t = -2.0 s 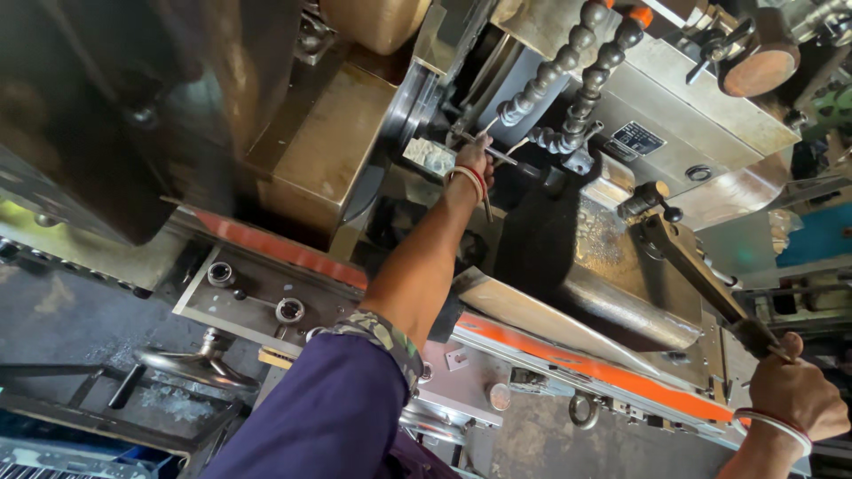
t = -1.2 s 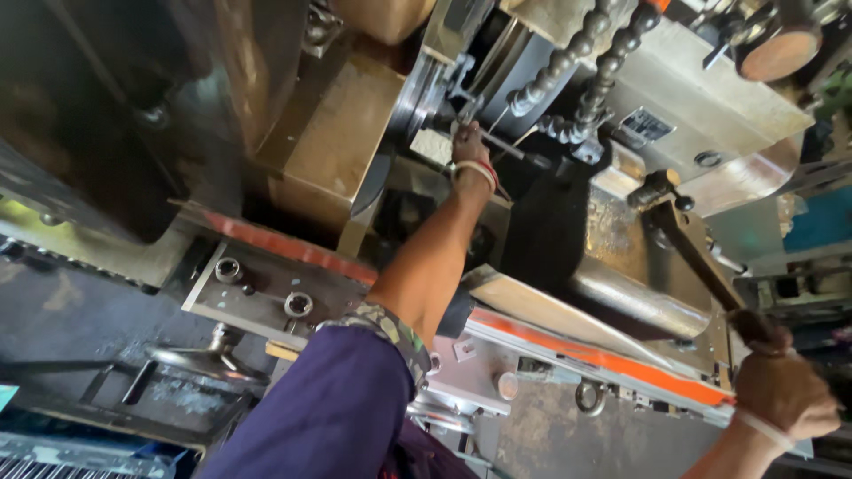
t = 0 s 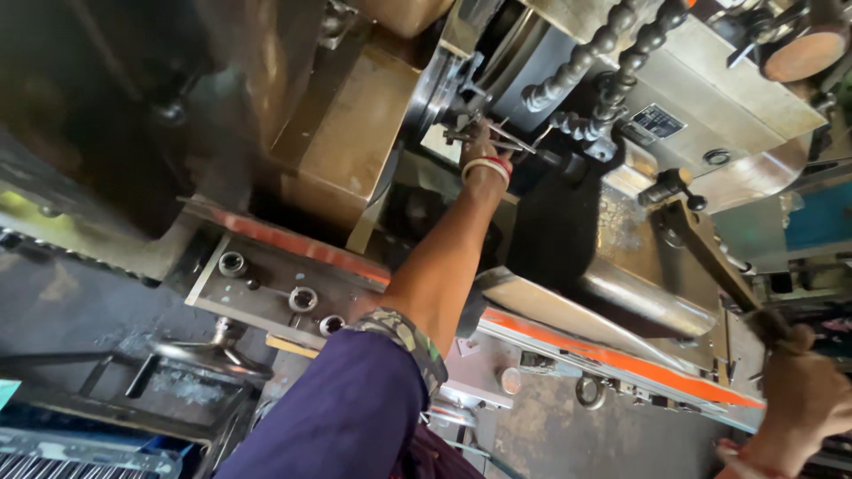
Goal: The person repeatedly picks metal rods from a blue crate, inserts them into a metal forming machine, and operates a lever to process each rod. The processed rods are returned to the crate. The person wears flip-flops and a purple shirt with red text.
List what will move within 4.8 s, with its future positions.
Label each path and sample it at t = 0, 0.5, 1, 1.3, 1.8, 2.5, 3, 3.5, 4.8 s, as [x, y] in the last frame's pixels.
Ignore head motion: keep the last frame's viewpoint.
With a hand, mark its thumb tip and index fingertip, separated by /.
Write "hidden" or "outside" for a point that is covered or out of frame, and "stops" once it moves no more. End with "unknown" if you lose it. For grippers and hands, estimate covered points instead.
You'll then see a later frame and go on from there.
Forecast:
small ball-tipped control lever: [274, 291] [274, 291] [270, 302] [268, 308] [268, 300] stops
steel rod: [503, 144] hidden hidden hidden outside outside outside hidden hidden
metal driving dog clamp: [459, 136] [402, 156] [266, 202] [6, 347] outside outside outside outside outside
small hex key: hidden hidden hidden hidden outside outside [113, 452] outside outside
left hand: [481, 113]/[479, 114] [490, 116]/[495, 114] [322, 202]/[290, 166] [52, 307]/[26, 320] outside outside outside outside outside
right hand: [806, 334]/[795, 375] [737, 363]/[754, 348] [273, 306]/[267, 271] [229, 337]/[229, 311] [8, 408]/[33, 436] outside [138, 454]/[133, 452] outside outside

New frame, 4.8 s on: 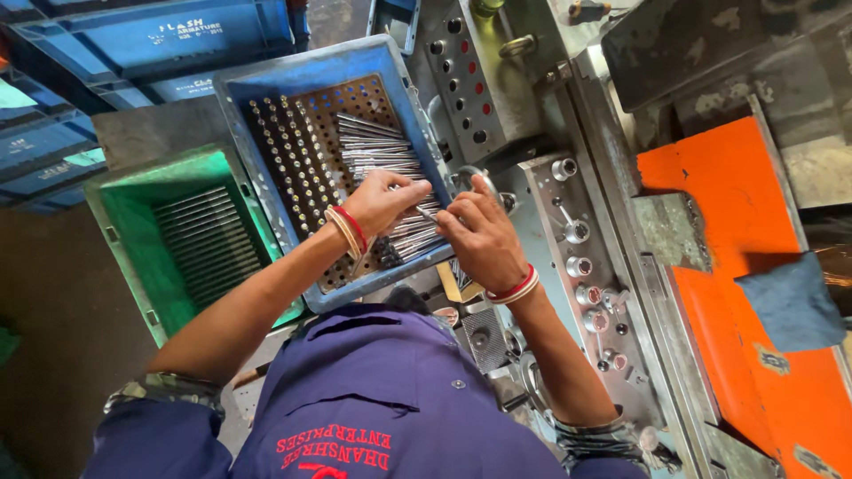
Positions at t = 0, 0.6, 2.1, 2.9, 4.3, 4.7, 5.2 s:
steel rod: hidden [404, 168] [337, 201] [842, 247] [736, 293] [748, 286] [774, 299]
metal driving dog clamp: [403, 190] [408, 140] [339, 167] outside hidden hidden hidden
left hand: [424, 184]/[420, 204] [411, 129]/[415, 137] [352, 149]/[354, 147] outside [797, 305]/[797, 299] [843, 285]/[835, 283] outside/[849, 267]
right hand: [441, 225]/[441, 215] [474, 213]/[490, 238] [542, 383]/[561, 382] outside outside outside outside

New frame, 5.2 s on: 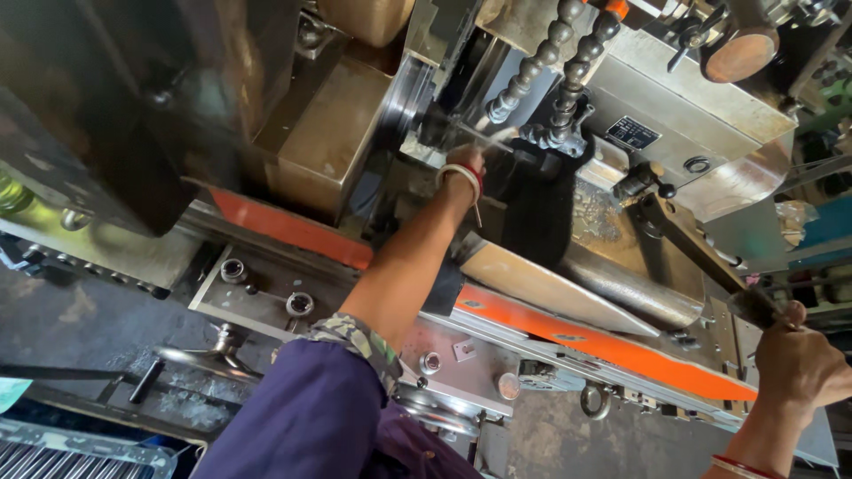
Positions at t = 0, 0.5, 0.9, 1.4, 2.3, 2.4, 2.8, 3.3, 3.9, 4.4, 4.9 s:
steel rod: [485, 140] [494, 144] [491, 142] [495, 145] [483, 150] [482, 150] [482, 149] [495, 177] [36, 311] outside outside
steel rod: [477, 205] [487, 191] [485, 192] [484, 190] [486, 156] [486, 153] [494, 143] [485, 142] [469, 140] [469, 140] hidden
metal driving dog clamp: hidden hidden hidden hidden [453, 130] [457, 123] [459, 129] [447, 125] [422, 116] hidden hidden
metal driving dog clamp: hidden [453, 126] [453, 126] [451, 135] [440, 140] [440, 145] [442, 149] [470, 134] [66, 303] [32, 407] [19, 424]
small hex key: hidden [790, 330] [791, 331] [795, 335] [802, 328] [803, 328] [776, 344] hidden hidden [68, 401] [69, 440]
left hand: [484, 134]/[487, 145] [481, 118]/[486, 132] [486, 120]/[486, 141] [468, 115]/[487, 128] [459, 124]/[464, 136] [461, 122]/[466, 129] [459, 121]/[459, 120] [507, 143]/[509, 129] [63, 291]/[64, 293] [21, 378]/[30, 403] outside/[26, 433]
right hand: [798, 317]/[792, 357] [800, 324]/[799, 359] [803, 326]/[800, 365] [806, 325]/[803, 366] [807, 311]/[797, 331] [809, 312]/[800, 334] [787, 331]/[791, 372] [579, 376]/[571, 353] [245, 339]/[248, 288] [75, 384]/[78, 409] [48, 428]/[50, 428]

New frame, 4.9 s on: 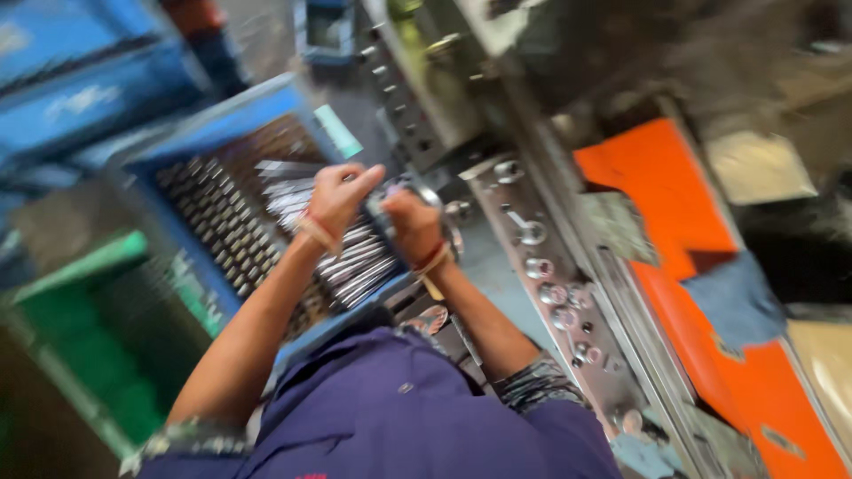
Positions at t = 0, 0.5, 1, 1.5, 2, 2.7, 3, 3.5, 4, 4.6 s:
steel rod: [349, 178] [242, 203] hidden hidden hidden hidden hidden hidden hidden hidden
steel rod: hidden hidden hidden hidden hidden [284, 263] [313, 263] [326, 244] [334, 242] [339, 253]
metal driving dog clamp: [363, 181] [253, 200] hidden hidden hidden [242, 244] [294, 230] [334, 244] [346, 244] [352, 253]
small hex key: [378, 214] [360, 238] [380, 254] [368, 252] [353, 261] [362, 269] [366, 274] [375, 282] stops
left hand: [369, 167]/[363, 190] [273, 187]/[273, 209] [284, 292]/[288, 297] [273, 289]/[277, 296] [285, 293]/[291, 299] [236, 242]/[240, 265] [280, 225]/[292, 234] [352, 229]/[343, 232] [366, 239]/[363, 258] [375, 241]/[371, 263]
right hand: [395, 201]/[390, 201] [366, 251]/[365, 244] [387, 266]/[385, 257] [370, 265]/[373, 258] [356, 274]/[359, 267] [313, 289]/[318, 288] [331, 285]/[350, 285] [375, 285]/[377, 285] [377, 292]/[377, 280] [378, 292]/[395, 316]

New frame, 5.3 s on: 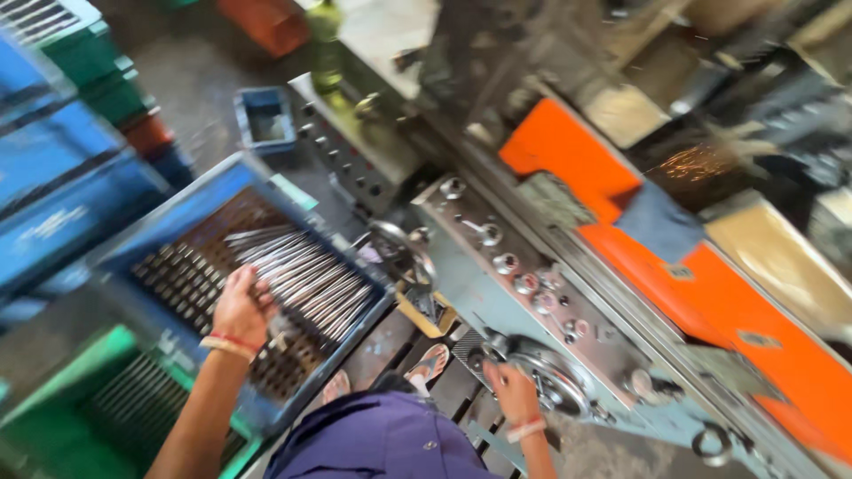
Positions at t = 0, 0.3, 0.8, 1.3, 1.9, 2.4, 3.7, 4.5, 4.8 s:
steel rod: hidden hidden hidden hidden hidden [713, 153] [719, 164] [710, 170] [705, 169]
steel rod: [258, 303] [354, 240] [666, 144] [645, 214] [644, 231] [648, 218] [684, 205] [698, 200] [698, 208]
metal driving dog clamp: [499, 195] [578, 157] [713, 92] hidden hidden hidden hidden hidden [658, 173]
left hand: [251, 266]/[257, 265] [367, 184]/[370, 188] [742, 74]/[736, 80] [713, 179]/[707, 183] [688, 214]/[681, 217] [718, 178]/[707, 186] [716, 140]/[706, 158] [708, 122]/[707, 135] [686, 162]/[689, 163]
right hand: [486, 370]/[496, 380] [573, 444]/[577, 446] outside outside outside outside outside outside outside

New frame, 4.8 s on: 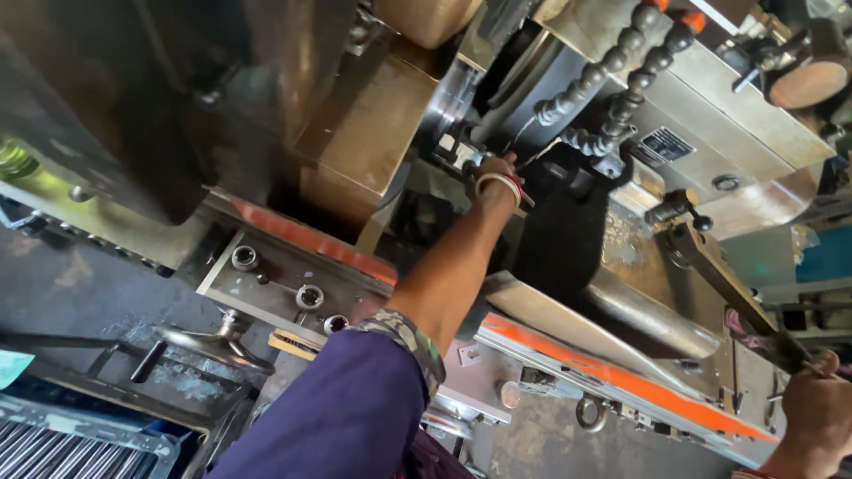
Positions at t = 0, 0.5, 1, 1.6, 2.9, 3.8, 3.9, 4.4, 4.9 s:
steel rod: [520, 196] [521, 153] [521, 150] [485, 144] hidden hidden hidden hidden hidden
metal driving dog clamp: [482, 135] [473, 149] [470, 149] [518, 160] [34, 434] outside outside outside outside
metal driving dog clamp: [474, 168] [488, 129] [486, 128] hidden hidden hidden hidden hidden hidden
small hex key: [790, 373] [820, 369] hidden hidden outside [99, 429] [97, 433] outside hidden
left hand: [495, 150]/[500, 150] [493, 128]/[492, 130] [488, 127]/[491, 128] [536, 189]/[541, 169] [29, 413]/[44, 429] outside outside outside outside
right hand: [828, 362]/[809, 383] [835, 359]/[815, 389] [806, 372]/[810, 411] [403, 351]/[407, 346] outside/[30, 466] [119, 429]/[114, 428] [115, 434]/[110, 434] outside outside

